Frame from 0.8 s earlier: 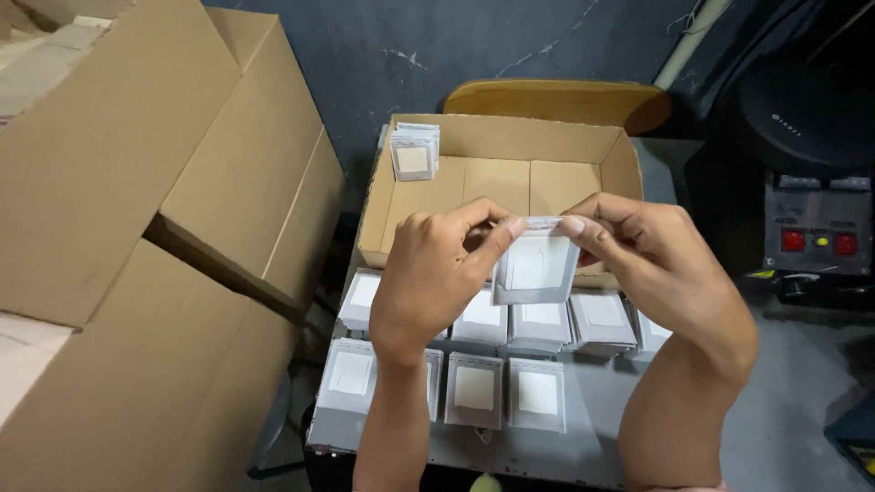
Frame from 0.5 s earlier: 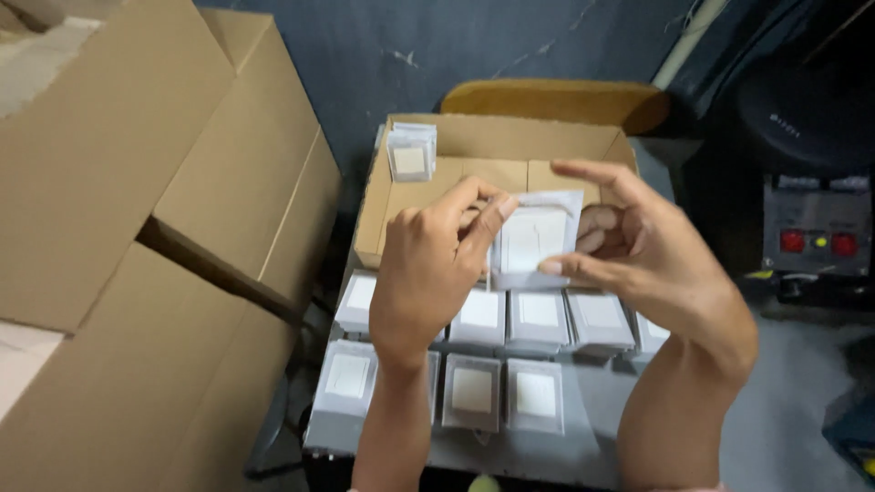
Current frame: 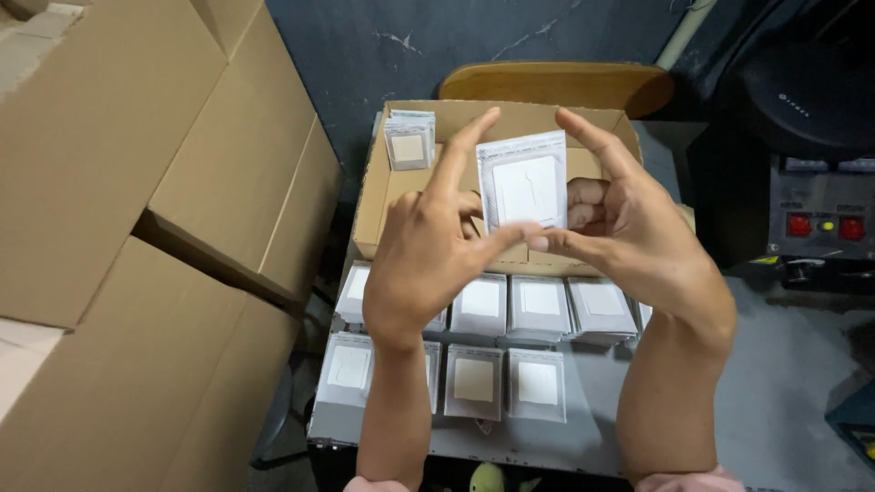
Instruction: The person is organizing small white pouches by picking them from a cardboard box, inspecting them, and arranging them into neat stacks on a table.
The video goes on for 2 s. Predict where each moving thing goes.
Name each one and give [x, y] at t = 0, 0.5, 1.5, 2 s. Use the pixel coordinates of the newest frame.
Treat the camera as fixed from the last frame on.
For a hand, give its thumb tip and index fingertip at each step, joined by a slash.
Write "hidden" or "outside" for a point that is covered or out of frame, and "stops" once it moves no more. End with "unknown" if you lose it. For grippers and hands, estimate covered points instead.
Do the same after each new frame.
small stack of white pouches: [525, 189] [532, 188] [523, 320] [492, 373]
left hand: [545, 234]/[486, 109] [523, 241]/[488, 102] [491, 293]/[468, 234] [470, 341]/[470, 348]
right hand: [533, 239]/[558, 113] [560, 230]/[552, 158] [503, 282]/[496, 228] [478, 336]/[484, 292]

